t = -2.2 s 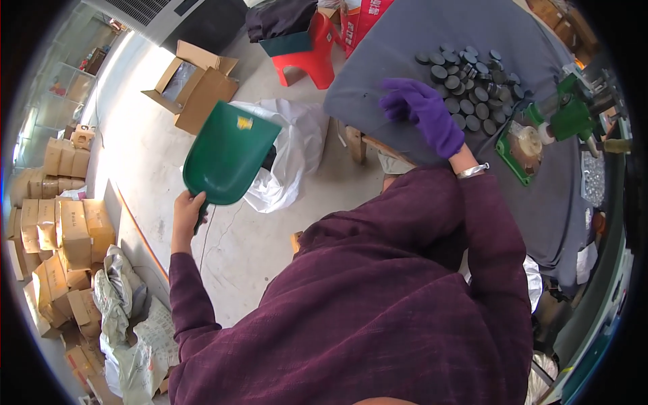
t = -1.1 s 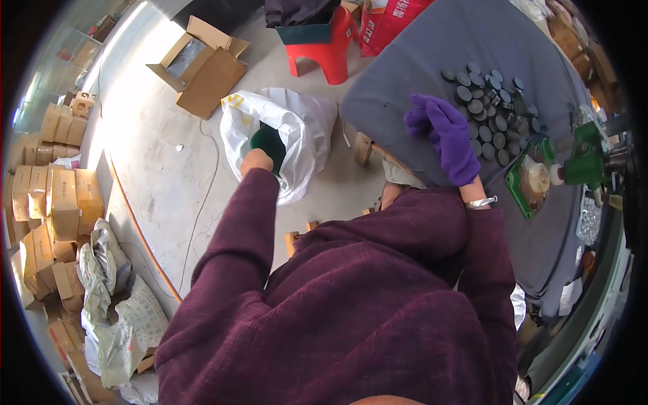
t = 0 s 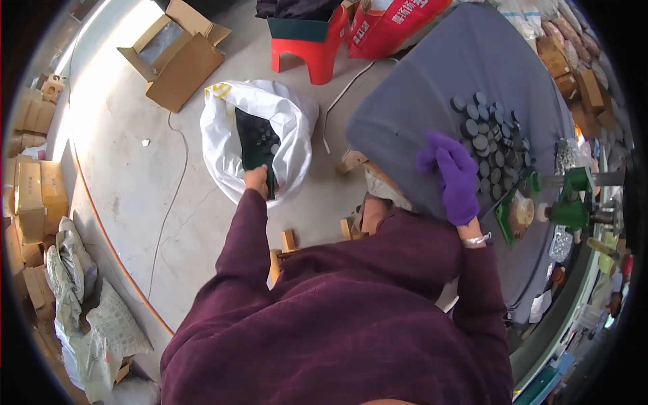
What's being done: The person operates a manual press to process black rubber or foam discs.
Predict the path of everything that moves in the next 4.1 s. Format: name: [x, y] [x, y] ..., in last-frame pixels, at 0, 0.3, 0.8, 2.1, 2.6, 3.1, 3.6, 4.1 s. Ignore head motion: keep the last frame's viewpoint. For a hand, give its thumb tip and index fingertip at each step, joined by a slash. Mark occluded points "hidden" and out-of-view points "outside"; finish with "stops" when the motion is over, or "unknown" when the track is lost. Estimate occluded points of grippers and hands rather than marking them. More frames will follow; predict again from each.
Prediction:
green plastic scoop: [257, 154] [258, 127] [246, 127] [421, 128] [546, 123] [558, 113] [574, 130] [465, 11]
scoopful of black discs: hidden [257, 121] [247, 122] [332, 81] [480, 92] [485, 96] [484, 126] [484, 126]
left hand: [260, 163]/[259, 169] [265, 131]/[268, 135] [253, 137]/[253, 143] [274, 122]/[268, 128] [476, 66]/[456, 59] [493, 54]/[477, 34] [505, 71]/[501, 54] [417, 16]/[401, 14]
right hand: [435, 150]/[422, 138] [433, 162]/[423, 148] [429, 151]/[419, 140] [414, 163]/[413, 143] [435, 154]/[448, 137] [437, 148]/[451, 128] stops

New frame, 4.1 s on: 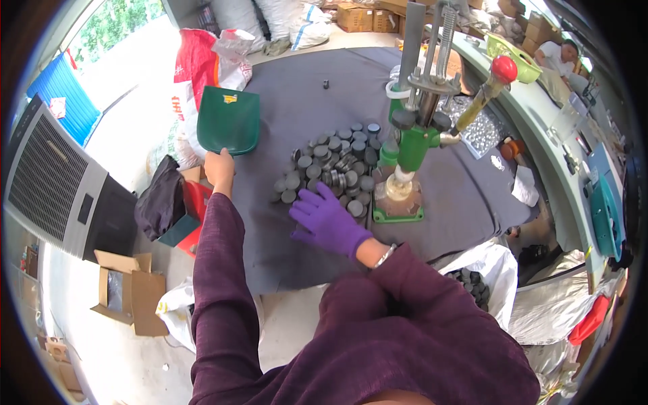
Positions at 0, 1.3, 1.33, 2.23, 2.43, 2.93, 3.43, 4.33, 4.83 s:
green plastic scoop: [229, 122] [268, 112] [266, 111] [283, 111] stops
left hand: [224, 149]/[218, 157] [251, 139]/[253, 142] [251, 139]/[252, 144] [244, 160]/[237, 155] [270, 175]/[263, 167] [272, 173]/[269, 165] [275, 170]/[273, 164] [294, 168]/[278, 153] [338, 183]/[331, 162]
right hand: [296, 235]/[294, 210] [298, 236]/[297, 220] [299, 236]/[298, 220] [300, 231]/[301, 215] [291, 230]/[292, 214] [275, 211]/[273, 197] [284, 220]/[283, 204] [304, 208]/[299, 189] [362, 233]/[362, 216]

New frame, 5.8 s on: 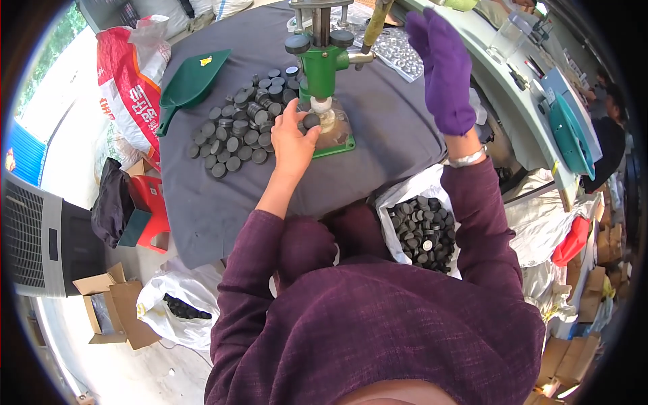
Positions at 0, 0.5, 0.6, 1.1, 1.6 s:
single black disc: [311, 122] [321, 116] stops
press lever with red knob: [378, 19] [384, 22] [388, 22] [385, 92] [387, 47]
left hand: [316, 129]/[294, 100] [329, 120]/[302, 89] [330, 121]/[302, 88] [275, 138]/[274, 123] [295, 136]/[284, 113]
right hand: [436, 26]/[425, 12] outside outside [408, 133]/[394, 113] outside

